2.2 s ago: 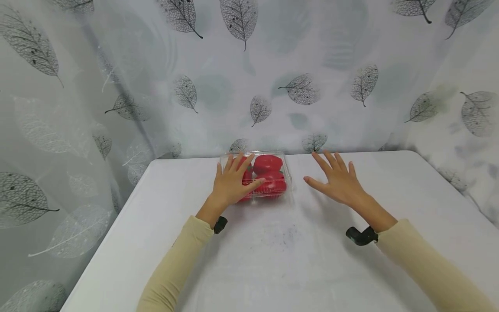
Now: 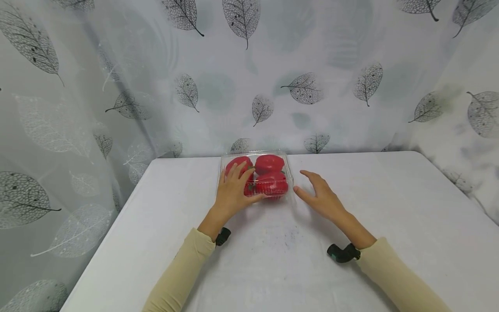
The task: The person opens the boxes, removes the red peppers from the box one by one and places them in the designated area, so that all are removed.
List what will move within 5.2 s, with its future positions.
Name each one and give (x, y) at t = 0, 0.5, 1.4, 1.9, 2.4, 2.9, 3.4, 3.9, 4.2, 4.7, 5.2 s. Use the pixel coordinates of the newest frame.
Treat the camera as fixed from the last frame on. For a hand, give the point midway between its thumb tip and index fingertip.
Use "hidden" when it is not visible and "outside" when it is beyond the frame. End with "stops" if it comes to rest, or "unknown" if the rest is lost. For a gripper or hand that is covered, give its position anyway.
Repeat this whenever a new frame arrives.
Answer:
left hand: (261, 183) (260, 184) (260, 183) (260, 183) (258, 182) (257, 182) (255, 183) (250, 184) stops
right hand: (300, 180) (295, 187) (296, 189) (296, 186) (296, 185) (295, 187) stops

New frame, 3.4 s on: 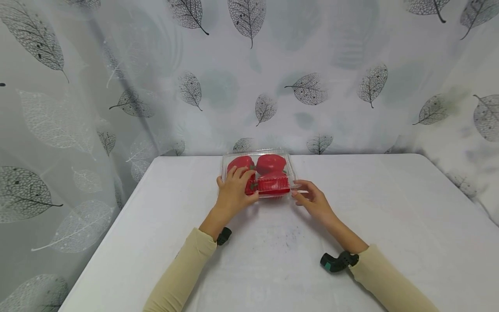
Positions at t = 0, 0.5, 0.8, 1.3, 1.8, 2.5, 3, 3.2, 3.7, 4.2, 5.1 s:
left hand: (258, 183) (253, 183) (252, 182) (251, 180) (250, 181) (246, 182) (242, 183) stops

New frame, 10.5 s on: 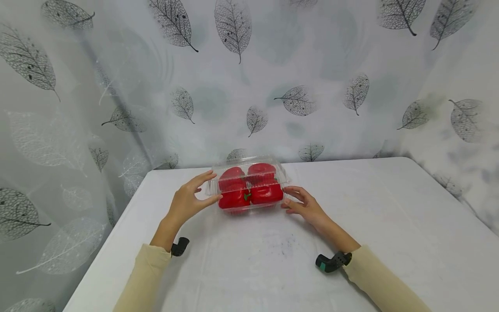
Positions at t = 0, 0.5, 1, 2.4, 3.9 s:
left hand: (220, 186) (216, 184) (213, 183) (223, 198) (222, 199)

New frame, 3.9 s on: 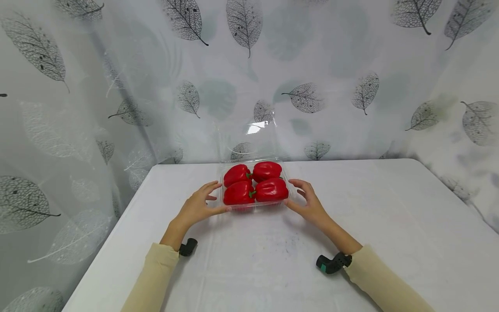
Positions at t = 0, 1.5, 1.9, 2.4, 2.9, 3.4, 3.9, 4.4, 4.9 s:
right hand: (289, 191) (276, 189) (274, 189) (275, 188) (275, 188) (278, 185) (278, 185) stops

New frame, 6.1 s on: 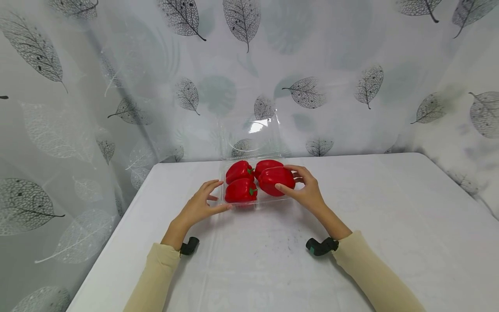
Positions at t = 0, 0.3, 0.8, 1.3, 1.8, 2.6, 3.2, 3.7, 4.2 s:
red bell pepper: (276, 181) (278, 180) (281, 177) (286, 175) (291, 172) (298, 170) (302, 168) (306, 168) (310, 170)
right hand: (284, 176) (285, 175) (288, 173) (292, 170) (297, 167) (305, 164) (308, 163) (313, 163) (315, 164)

